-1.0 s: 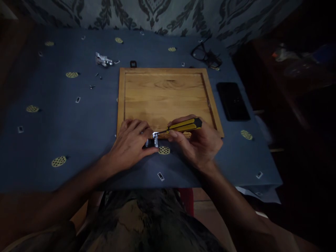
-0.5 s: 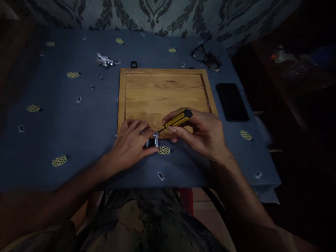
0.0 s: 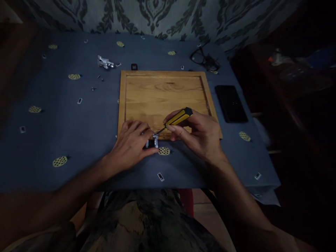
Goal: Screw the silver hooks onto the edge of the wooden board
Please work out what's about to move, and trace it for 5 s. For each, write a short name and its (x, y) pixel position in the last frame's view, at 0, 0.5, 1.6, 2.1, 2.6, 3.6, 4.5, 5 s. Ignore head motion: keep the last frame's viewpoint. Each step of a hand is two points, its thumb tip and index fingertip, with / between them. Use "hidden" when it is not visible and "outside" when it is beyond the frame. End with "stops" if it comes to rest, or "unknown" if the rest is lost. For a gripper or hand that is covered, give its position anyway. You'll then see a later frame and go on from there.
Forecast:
yellow and black screwdriver: (175, 120) (203, 117) (174, 141) (176, 128) (175, 127) (183, 126) (178, 126) (178, 125)
right hand: (163, 127)/(168, 128) (182, 123)/(180, 122) (167, 145)/(159, 136) (166, 134)/(165, 131) (166, 135)/(163, 131) (171, 131)/(171, 128) (167, 130)/(165, 126) (164, 130)/(169, 130)

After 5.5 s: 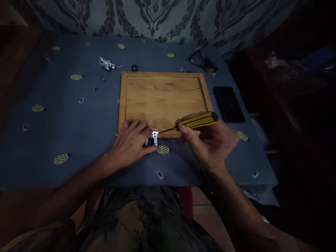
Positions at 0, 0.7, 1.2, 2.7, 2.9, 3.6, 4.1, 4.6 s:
yellow and black screwdriver: (178, 124) (179, 125) (182, 119) (179, 122) (179, 124) (182, 125) (191, 131) (193, 131)

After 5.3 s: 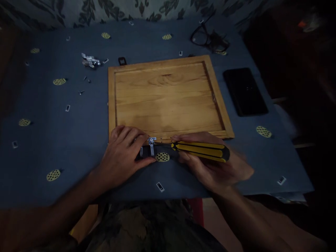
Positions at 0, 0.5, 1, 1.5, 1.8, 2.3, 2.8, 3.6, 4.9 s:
yellow and black screwdriver: (194, 149) (190, 146) (188, 146) (190, 143) (186, 144) (171, 135) (185, 137) (183, 137) (180, 142)
left hand: (156, 155)/(148, 140) (155, 153)/(148, 141) (157, 155)/(148, 140) (154, 154)/(148, 141) (154, 154)/(148, 142) (155, 154)/(148, 142) (155, 155)/(148, 142) (154, 153)/(148, 143) (131, 156)/(125, 137)
right hand: (173, 151)/(174, 139) (177, 145)/(175, 137) (171, 144)/(170, 141) (170, 145)/(173, 137) (166, 146)/(167, 137) (160, 142)/(155, 137) (166, 142)/(162, 139) (167, 141)/(166, 139) (169, 145)/(163, 142)

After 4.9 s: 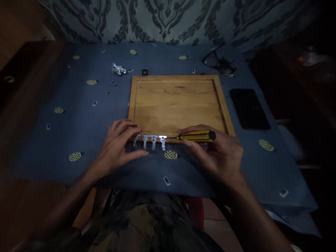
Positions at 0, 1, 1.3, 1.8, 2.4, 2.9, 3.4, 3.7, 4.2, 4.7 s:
yellow and black screwdriver: (193, 137) (195, 133) (195, 132) (197, 132) (195, 132) (195, 132) (197, 131) (197, 132) (207, 125) (169, 110)
left hand: (146, 149)/(143, 131) (115, 85)/(111, 80) (116, 84)/(113, 78) (117, 76)/(115, 72) (148, 108)/(146, 112) (152, 118)/(149, 121) (160, 156)/(155, 137) (166, 155)/(160, 139) stops
right hand: (184, 138)/(179, 136) (190, 133)/(185, 132) (189, 133)/(185, 132) (191, 132)/(187, 133) (186, 134)/(182, 132) (186, 135)/(183, 132) (185, 133)/(184, 131) (186, 134)/(185, 132) (197, 124)/(193, 123) (164, 114)/(160, 111)

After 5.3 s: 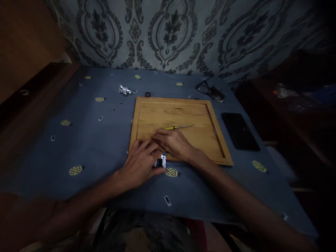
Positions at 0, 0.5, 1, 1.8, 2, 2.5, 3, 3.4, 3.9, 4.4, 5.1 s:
yellow and black screwdriver: (174, 128) (174, 128) (174, 128) (174, 128) (174, 128) (174, 128) (174, 128) (174, 128) (171, 129) (179, 147) (194, 180)
right hand: (157, 141)/(154, 144) (162, 136)/(158, 140) (168, 156)/(165, 158) (168, 159)/(165, 158) (169, 160)/(163, 158) (170, 161)/(162, 158) (173, 171)/(169, 170) (179, 181)/(168, 175) (172, 131)/(169, 125) unknown

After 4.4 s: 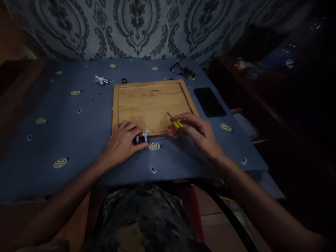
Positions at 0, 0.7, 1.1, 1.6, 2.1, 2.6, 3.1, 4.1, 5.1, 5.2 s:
yellow and black screwdriver: (158, 123) (173, 147) (164, 145) (174, 151) (171, 120) (174, 120) stops
small metal screw: hidden hidden hidden (145, 156) (145, 156) (144, 156) (148, 151) (155, 139) (145, 132) (145, 132)

